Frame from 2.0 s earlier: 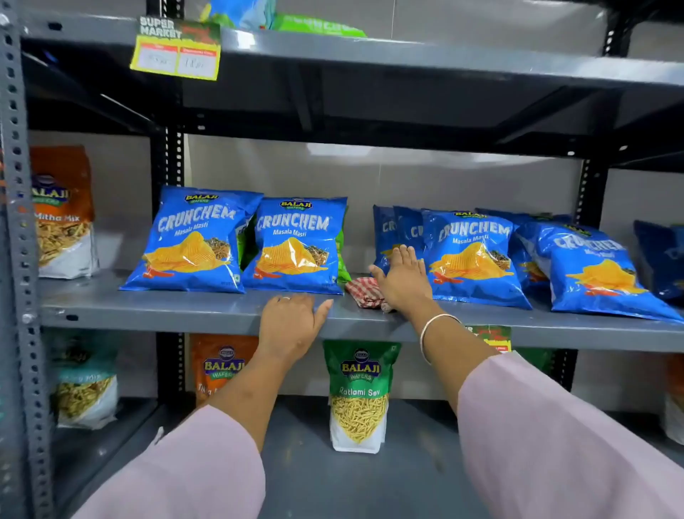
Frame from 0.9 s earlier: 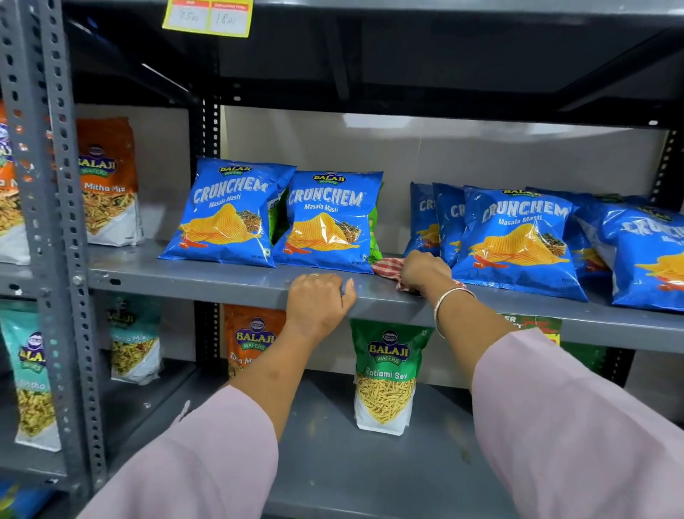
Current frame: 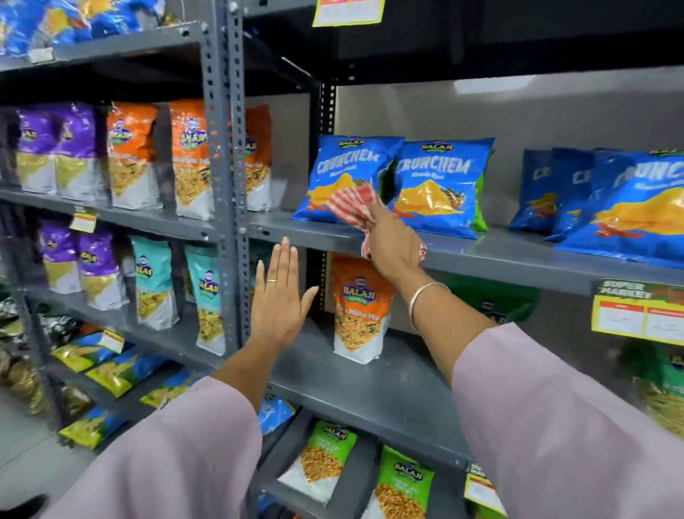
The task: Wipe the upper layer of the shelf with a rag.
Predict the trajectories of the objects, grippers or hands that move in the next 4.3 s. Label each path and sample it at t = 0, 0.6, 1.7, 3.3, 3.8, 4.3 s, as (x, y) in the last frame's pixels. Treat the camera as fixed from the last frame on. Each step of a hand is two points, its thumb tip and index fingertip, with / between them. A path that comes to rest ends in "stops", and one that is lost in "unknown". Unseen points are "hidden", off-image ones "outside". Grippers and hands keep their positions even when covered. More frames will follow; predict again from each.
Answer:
red and white checked rag: (366, 214) (307, 301) (313, 348) (308, 344) (315, 328) (307, 343)
left hand: (313, 284)/(290, 249) (259, 336)/(245, 301) (265, 293)/(248, 265) (268, 293)/(257, 269) (263, 287)/(256, 269) (264, 290)/(249, 263)
right hand: (376, 227)/(368, 212) (321, 314)/(316, 290) (304, 363)/(319, 336) (298, 352)/(308, 332) (306, 336)/(319, 319) (293, 330)/(300, 321)

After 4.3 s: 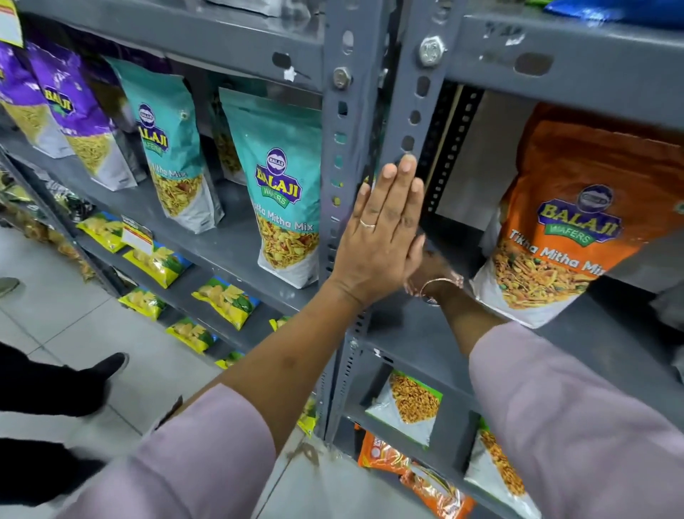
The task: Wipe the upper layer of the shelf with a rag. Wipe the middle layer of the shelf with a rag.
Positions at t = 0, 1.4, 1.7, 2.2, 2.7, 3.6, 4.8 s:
red and white checked rag: (433, 280) (545, 365) (451, 340) (581, 397) (646, 382) (593, 286) (618, 466)
left hand: (414, 219)/(413, 162) (403, 236)/(398, 170) (415, 245)/(400, 178) (502, 395)/(487, 341) (514, 392)/(485, 349) (508, 390)/(483, 359) (508, 386)/(493, 348)
right hand: (408, 256)/(415, 239) (526, 367)/(549, 339) (440, 352)/(452, 320) (577, 411)/(582, 376) (618, 391)/(660, 374) (577, 299)/(582, 264) (644, 480)/(596, 444)

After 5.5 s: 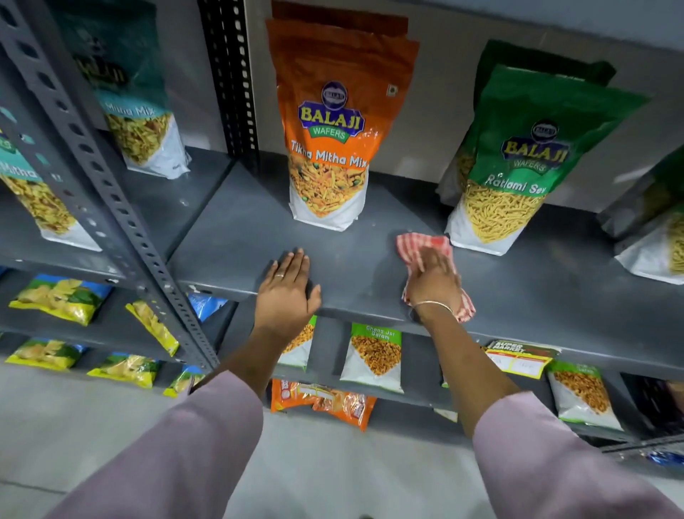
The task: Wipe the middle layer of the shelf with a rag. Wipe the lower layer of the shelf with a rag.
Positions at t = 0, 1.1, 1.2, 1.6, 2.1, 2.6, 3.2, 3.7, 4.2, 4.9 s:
red and white checked rag: (430, 265) (547, 297) (587, 295) (608, 281) (570, 232) (544, 235) (619, 297) (623, 324) (625, 302) (614, 303)
left hand: (316, 284)/(303, 256) (512, 320)/(487, 279) (544, 327)/(518, 285) (538, 328)/(515, 287) (534, 329)/(510, 290) (534, 329)/(509, 292) (530, 325)/(512, 290) (533, 325)/(512, 290) (537, 327)/(510, 291) (550, 331)/(505, 302)
right hand: (420, 265)/(429, 244) (541, 312)/(543, 274) (578, 319)/(587, 280) (581, 289)/(615, 268) (536, 249)/(555, 207) (540, 237)/(522, 214) (631, 292)/(613, 285) (625, 308)/(605, 300) (599, 311)/(621, 277) (606, 309)/(600, 279)

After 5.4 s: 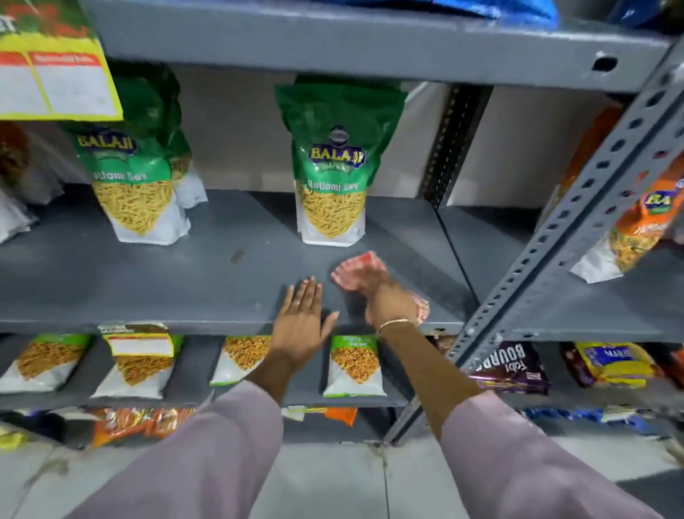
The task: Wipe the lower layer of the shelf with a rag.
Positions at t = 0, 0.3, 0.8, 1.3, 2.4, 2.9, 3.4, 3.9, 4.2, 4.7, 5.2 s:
red and white checked rag: (369, 278) (454, 275) (440, 243) (423, 220) (410, 318) (399, 331) (400, 257) (390, 209) (388, 227) (404, 317) (379, 295)
right hand: (373, 297)/(372, 272) (424, 282)/(459, 263) (428, 246)/(446, 232) (409, 224)/(426, 208) (413, 315)/(396, 313) (405, 329)/(381, 325) (395, 263)/(402, 244) (376, 224)/(371, 200) (376, 232)/(372, 220) (419, 313)/(392, 309) (377, 295)/(370, 281)

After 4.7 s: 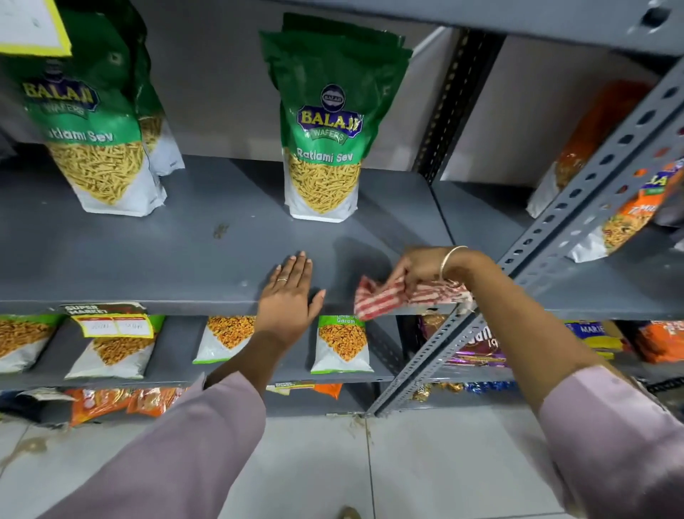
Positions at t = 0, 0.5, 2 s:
red and white checked rag: (398, 296) (371, 273) outside
left hand: (319, 289)/(307, 257) (325, 291)/(306, 257) outside
right hand: (413, 292)/(385, 288) (370, 273)/(363, 258) outside

